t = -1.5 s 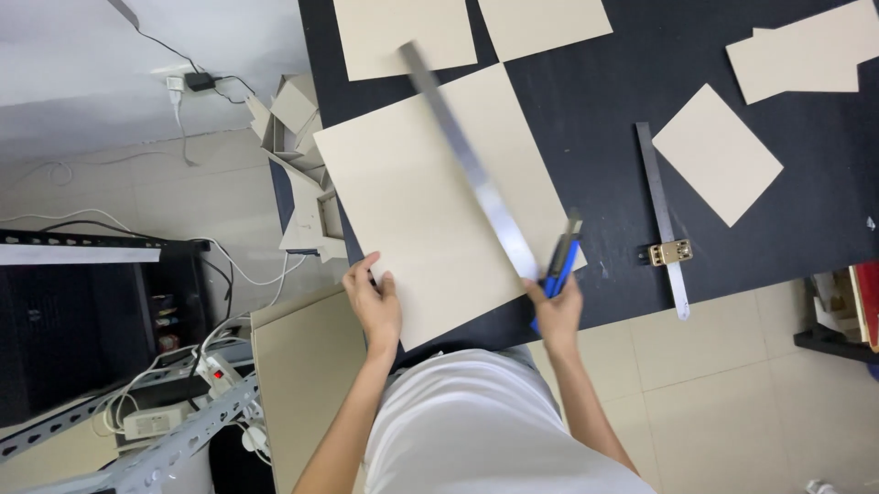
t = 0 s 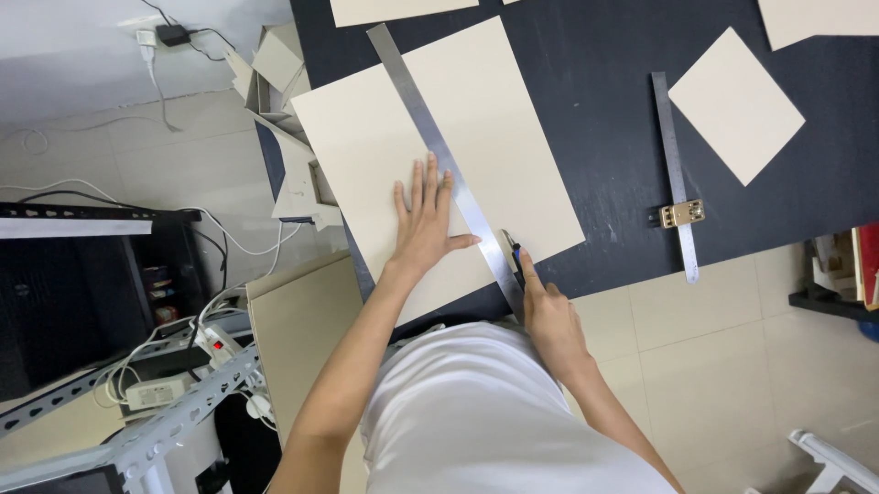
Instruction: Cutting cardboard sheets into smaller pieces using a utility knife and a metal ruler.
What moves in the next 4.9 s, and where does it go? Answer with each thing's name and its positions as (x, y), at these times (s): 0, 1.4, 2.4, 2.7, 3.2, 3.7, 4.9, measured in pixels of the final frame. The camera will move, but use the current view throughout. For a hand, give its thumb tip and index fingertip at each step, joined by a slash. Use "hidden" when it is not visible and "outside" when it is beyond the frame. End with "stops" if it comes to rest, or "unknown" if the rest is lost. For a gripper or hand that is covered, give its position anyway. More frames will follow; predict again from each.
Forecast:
blue utility knife: (515, 258) (520, 260) (518, 256) (485, 100) (441, 68) (539, 301) (547, 289)
long metal ruler: (448, 172) (465, 157) (461, 159) (468, 176) stops
left hand: (479, 245)/(450, 177) (492, 247)/(464, 164) stops
right hand: (531, 298)/(524, 256) (530, 302)/(519, 255) (531, 299)/(520, 251) (489, 146)/(489, 104) (454, 96)/(442, 59) (566, 335)/(543, 289) (562, 304)/(541, 272)

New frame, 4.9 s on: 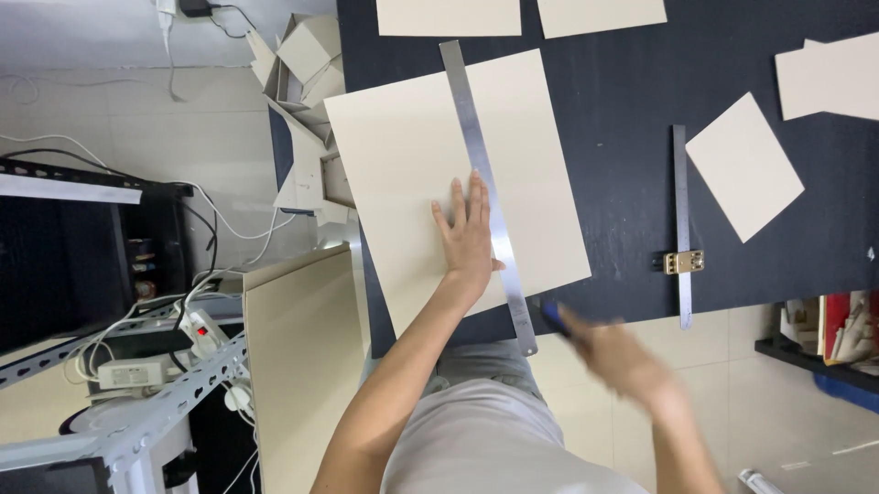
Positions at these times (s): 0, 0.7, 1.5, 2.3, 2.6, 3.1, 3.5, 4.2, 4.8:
blue utility knife: (555, 318) (494, 151) (497, 87) (556, 351) (596, 169) (859, 222) (669, 234) (708, 286) (728, 230)
long metal ruler: (489, 198) (487, 199) (486, 203) (488, 199) (487, 203) (485, 202) (485, 202) (673, 168) (760, 200)
large cardboard sheet: (457, 189) (457, 189) (457, 189) (457, 189) (457, 189) (421, 211) (426, 223) (356, 209) (451, 213)
narrow cardboard strip: hidden hidden hidden hidden (526, 172) (755, 211) (777, 223) stops
left hand: (498, 267)/(483, 187) (497, 269)/(482, 188) (497, 268)/(480, 190) (499, 268)/(482, 182) (496, 270)/(480, 184) (442, 183)/(415, 128) (362, 120)/(337, 108) (217, 198)/(219, 208) (354, 268)/(348, 265)
right hand: (568, 335)/(550, 301) (507, 183)/(494, 149) (503, 126)/(502, 87) (580, 376)/(559, 338) (569, 203)/(589, 211) (788, 247)/(804, 249) (629, 261)/(650, 256) (645, 297)/(662, 295) (670, 248)/(693, 259)

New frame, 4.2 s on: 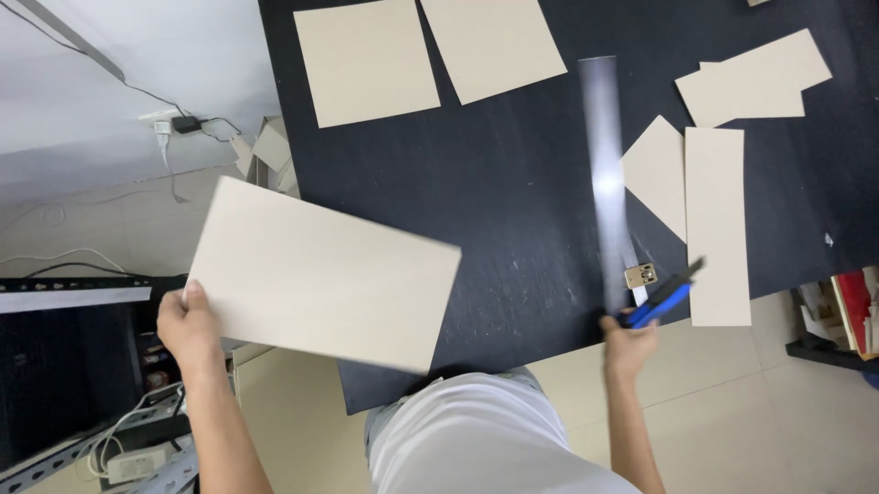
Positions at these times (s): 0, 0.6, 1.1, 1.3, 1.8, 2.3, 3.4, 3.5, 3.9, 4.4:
blue utility knife: (665, 296) (666, 240) (585, 257) (514, 266) (545, 192) (527, 174) (436, 249) (462, 246) (525, 218) (525, 220)
long metal ruler: (607, 192) (696, 206) stops
metal ruler with brass stop: (633, 263) (620, 243) (539, 237) (483, 218) (327, 255) (328, 247) (323, 245) (322, 244) (310, 236) (323, 300)
large cardboard sheet: (324, 274) (410, 265) (421, 263) (421, 263) (423, 260) (420, 258) (414, 258) (414, 258) (401, 238) (406, 238)
left hand: (195, 284)/(198, 293) (324, 329)/(320, 327) (437, 303)/(426, 285) (455, 272)/(449, 270) (303, 268)/(283, 259) (323, 243)/(309, 236) (324, 241)/(307, 239) (322, 240)/(305, 238) (306, 236)/(287, 218) (332, 298)/(309, 269)
right hand: (609, 316)/(625, 311) (618, 266)/(642, 273) (532, 272)/(554, 271) (456, 294)/(479, 288) (506, 229)/(525, 222) (491, 194)/(506, 191) (448, 278)/(445, 248) (469, 270)/(481, 238) (495, 259)/(525, 251) (496, 257)/(521, 249)

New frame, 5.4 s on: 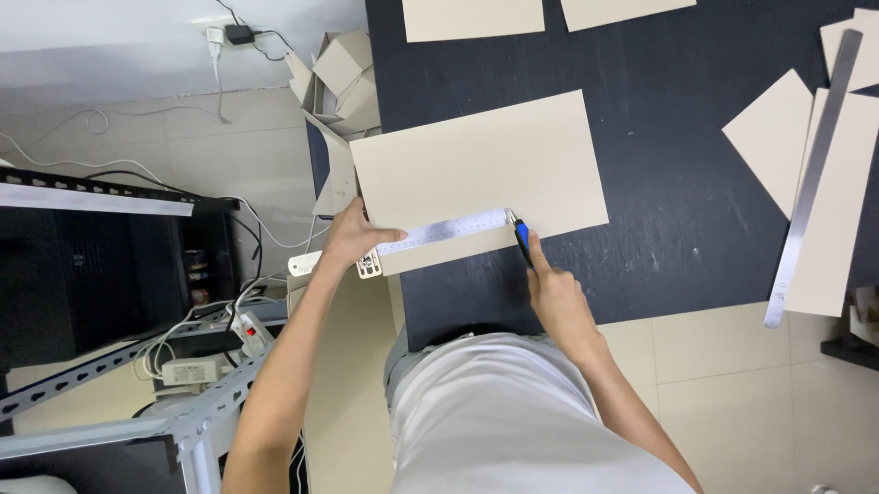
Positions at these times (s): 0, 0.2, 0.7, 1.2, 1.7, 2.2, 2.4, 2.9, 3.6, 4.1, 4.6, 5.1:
blue utility knife: (522, 239) (523, 253) (677, 246) (793, 268) (700, 305) (599, 296) (567, 299) (563, 260) (548, 255) (548, 249) stops
long metal ruler: (813, 178) (813, 178) (813, 178) (812, 181) (750, 164) (603, 191) (538, 192) (513, 197) (513, 187) (514, 186) (515, 186) (521, 178)
metal ruler with brass stop: (401, 240) (398, 242) (374, 250) (647, 239) (755, 206) stops
large cardboard sheet: (478, 182) (478, 182) (478, 182) (478, 182) (478, 182) (497, 186) stops
left hand: (405, 237)/(376, 213) (405, 237)/(376, 213) (354, 258)/(330, 240) (627, 249)/(640, 234) (557, 190)/(553, 158) (425, 214)/(373, 181) (431, 220)/(381, 188) (507, 230)/(501, 176) (518, 236)/(505, 160) unknown
right hand: (532, 276)/(529, 236) (534, 288)/(531, 249) (650, 272)/(673, 274) (747, 298)/(768, 299) (649, 324)/(676, 307) (563, 326)/(571, 303) (543, 337)/(548, 316) (565, 288)/(574, 256) (554, 290)/(558, 256) (553, 289)/(556, 252) (556, 288)/(558, 250) (561, 292)/(559, 247)

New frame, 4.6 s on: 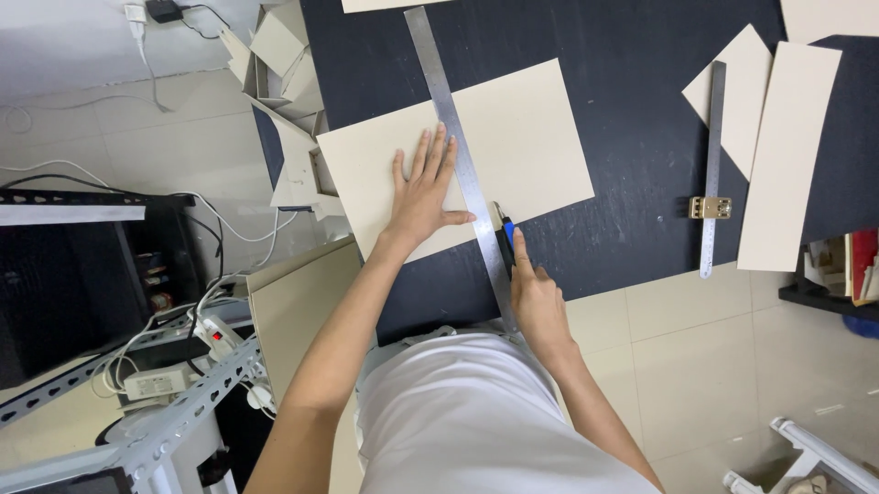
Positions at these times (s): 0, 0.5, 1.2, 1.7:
long metal ruler: (466, 170) (472, 159) (473, 145) (470, 152)

